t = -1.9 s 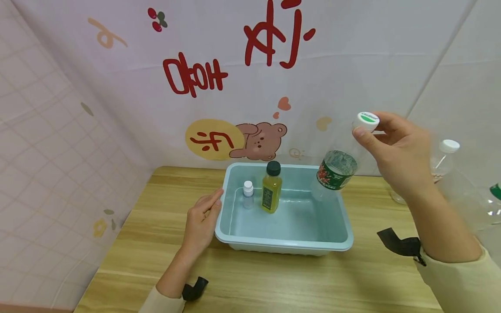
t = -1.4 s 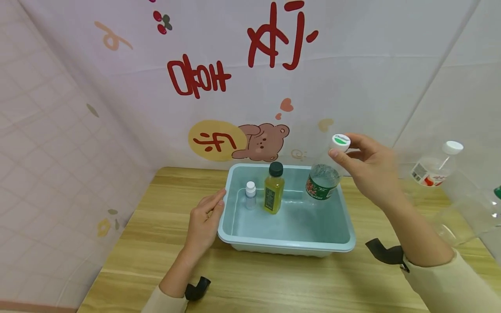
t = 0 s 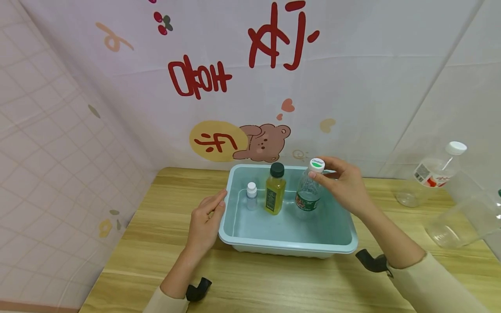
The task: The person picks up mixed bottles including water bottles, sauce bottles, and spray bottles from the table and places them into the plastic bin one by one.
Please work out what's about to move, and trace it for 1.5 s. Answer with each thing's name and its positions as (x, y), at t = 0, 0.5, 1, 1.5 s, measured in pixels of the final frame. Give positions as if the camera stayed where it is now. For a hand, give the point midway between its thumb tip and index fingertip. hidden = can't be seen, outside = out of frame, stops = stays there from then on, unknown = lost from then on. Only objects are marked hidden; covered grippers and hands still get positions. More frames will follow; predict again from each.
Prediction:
right hand: (313, 168) (315, 167) (322, 165) (331, 164)

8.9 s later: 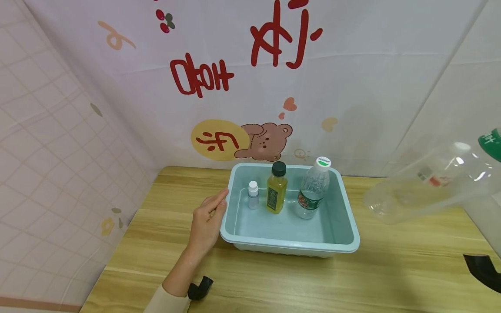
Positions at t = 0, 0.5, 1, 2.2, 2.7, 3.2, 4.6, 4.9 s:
large clear bottle with green neck band: hidden hidden hidden (280, 199) (268, 210) (263, 212) (260, 205) (260, 205)

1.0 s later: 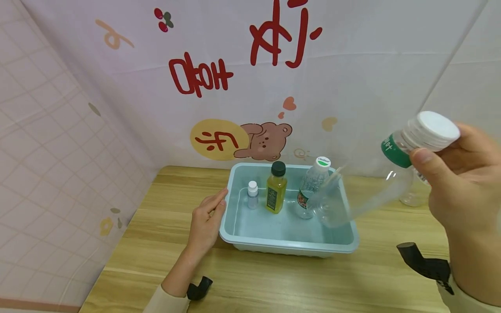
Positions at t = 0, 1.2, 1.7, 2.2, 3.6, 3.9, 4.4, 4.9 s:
large clear bottle with green neck band: hidden (279, 199) (268, 210) (263, 212) (259, 205) stops

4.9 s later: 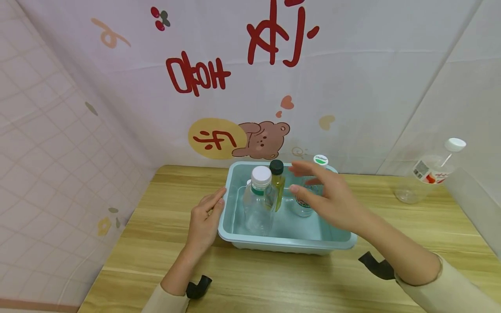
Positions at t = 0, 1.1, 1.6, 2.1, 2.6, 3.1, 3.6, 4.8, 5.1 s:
right hand: (292, 178) (365, 173) (396, 161) (421, 151) (443, 141) (456, 137) (458, 139) (450, 150) (450, 149)

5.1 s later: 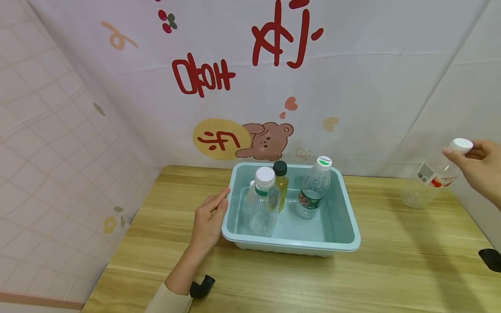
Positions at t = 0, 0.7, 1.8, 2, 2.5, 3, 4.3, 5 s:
clear bottle with red and white label: (434, 176) (429, 172) (431, 171) (432, 169) (422, 170) hidden (331, 201) (318, 211)
right hand: (455, 150) (461, 144) (474, 135) (475, 132) (465, 128) unknown

